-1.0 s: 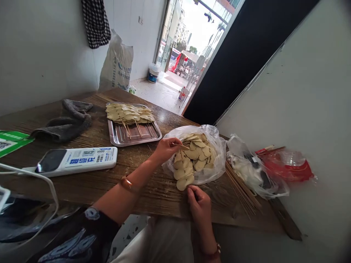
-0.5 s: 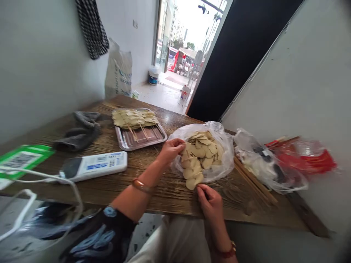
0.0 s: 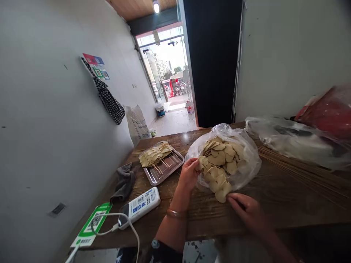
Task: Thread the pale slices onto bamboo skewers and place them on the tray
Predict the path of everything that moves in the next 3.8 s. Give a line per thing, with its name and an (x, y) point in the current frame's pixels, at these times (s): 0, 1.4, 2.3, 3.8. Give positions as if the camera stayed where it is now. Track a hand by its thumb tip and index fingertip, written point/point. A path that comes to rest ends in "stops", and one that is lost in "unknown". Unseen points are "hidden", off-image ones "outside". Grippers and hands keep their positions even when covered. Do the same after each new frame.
bamboo skewer loaded with pale slices: (219, 185) (220, 183) (222, 183) (212, 175)
pale slice: (203, 163) (209, 161) (211, 162) (203, 163)
left hand: (200, 161)/(198, 160) (206, 163)/(204, 163) (211, 166)/(210, 164) (196, 157)/(202, 160)

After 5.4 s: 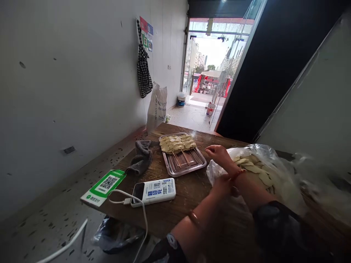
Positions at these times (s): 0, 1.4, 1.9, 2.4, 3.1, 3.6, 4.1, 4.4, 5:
bamboo skewer: hidden hidden outside (311, 249) (258, 219) (258, 217) (256, 213) (257, 212) (257, 210)
pale slice: hidden hidden hidden hidden hidden (240, 180) (244, 180) (245, 181) (256, 196)
left hand: (239, 178)/(239, 181) (243, 179)/(242, 181) (241, 176)/(241, 178) (234, 180)/(236, 180) (234, 184)/(236, 181) (239, 180)/(238, 180) (244, 178)/(240, 177) (246, 180)/(243, 176) (260, 192)/(252, 189)
right hand: (207, 151)/(205, 153) (327, 236)/(336, 249) (350, 255)/(348, 245) unknown

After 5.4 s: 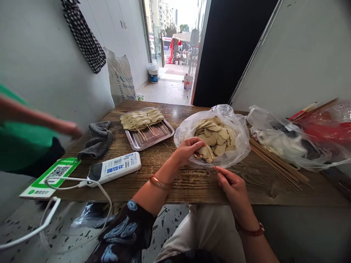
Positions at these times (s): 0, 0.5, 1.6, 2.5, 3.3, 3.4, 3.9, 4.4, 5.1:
pale slice: (206, 150) (207, 153) (201, 141) (203, 139) (205, 142) (203, 143) (204, 145) (206, 148) (207, 148)
left hand: (206, 143)/(205, 147) (209, 147)/(206, 149) (201, 142)/(198, 131) (204, 144)/(200, 132) (204, 142)/(200, 135) (203, 141)/(200, 136) (204, 143)/(201, 137) (204, 145)/(203, 138) (201, 147)/(204, 136)

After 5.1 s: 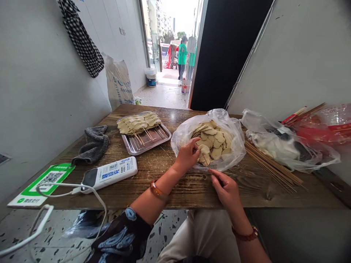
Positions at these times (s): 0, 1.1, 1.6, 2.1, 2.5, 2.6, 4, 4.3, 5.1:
bamboo skewer: (207, 165) (208, 166) (216, 166) (216, 165) (212, 167) stops
pale slice: (204, 152) (207, 153) (214, 161) (214, 160) (210, 162) stops
left hand: (198, 151)/(201, 140) (209, 151)/(201, 159) (204, 151)/(205, 152) (197, 158)/(196, 158) (194, 142)/(191, 144) (191, 140)/(189, 142) (194, 158)/(199, 156) (195, 154)/(196, 153) (192, 142)/(187, 141)
right hand: (213, 177)/(208, 171) (213, 176)/(209, 173) (218, 174)/(215, 171) (219, 173)/(215, 170) (216, 175)/(212, 173) stops

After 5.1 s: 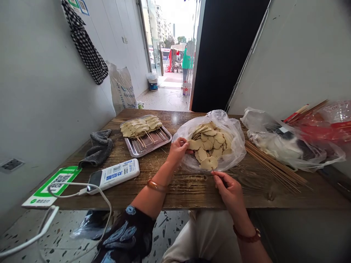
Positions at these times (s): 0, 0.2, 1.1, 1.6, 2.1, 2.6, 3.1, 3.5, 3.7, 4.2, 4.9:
bamboo skewer: (211, 167) (207, 169) (205, 169) (205, 168) (205, 168) (204, 167) (205, 167) stops
pale slice: (209, 164) (205, 167) (203, 168) (203, 167) (203, 167) (204, 167) (204, 166) (204, 166) (205, 165) (206, 164) (204, 161)
pale slice: (194, 145) (193, 143) (194, 142) (195, 145) (194, 145) (195, 145) (197, 145) (199, 146) (203, 149) (203, 151) (199, 149)
left hand: (192, 143)/(187, 143) (192, 143)/(189, 140) (194, 144)/(189, 143) (197, 145)/(191, 145) (195, 144)/(190, 143) (194, 144)/(190, 144) (197, 144)/(192, 145) (199, 147)/(195, 147) (202, 151)/(199, 151) (202, 148)/(203, 152) (203, 150)/(203, 150)

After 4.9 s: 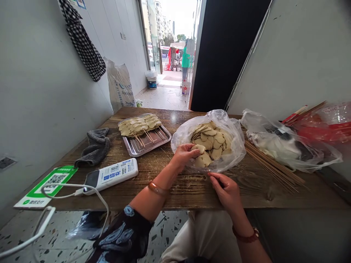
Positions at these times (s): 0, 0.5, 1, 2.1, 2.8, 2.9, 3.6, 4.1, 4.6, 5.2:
bamboo skewer: (207, 169) (207, 169) (206, 170) (218, 164) (216, 164) (216, 164) (204, 169) stops
pale slice: (204, 161) (204, 161) (203, 162) (218, 161) (215, 160) (215, 160) (202, 167) stops
pale slice: (199, 149) (200, 151) (200, 151) (216, 151) (213, 152) (213, 151) (200, 158) stops
pale slice: hidden hidden hidden hidden (202, 150) (199, 146) (189, 140) (190, 139) (190, 139) (194, 141)
left hand: (203, 151)/(203, 150) (204, 153)/(202, 154) (204, 154)/(202, 152) (198, 145)/(197, 146) (201, 152)/(202, 154) (199, 146)/(199, 148) (191, 141)/(187, 140) (192, 141)/(187, 142) (193, 141)/(188, 142) (195, 144)/(189, 142)
right hand: (212, 177)/(207, 175) (212, 178)/(207, 175) (210, 178)/(205, 176) (220, 173)/(217, 169) (220, 174)/(216, 169) (220, 174)/(216, 169) (210, 180)/(205, 178) stops

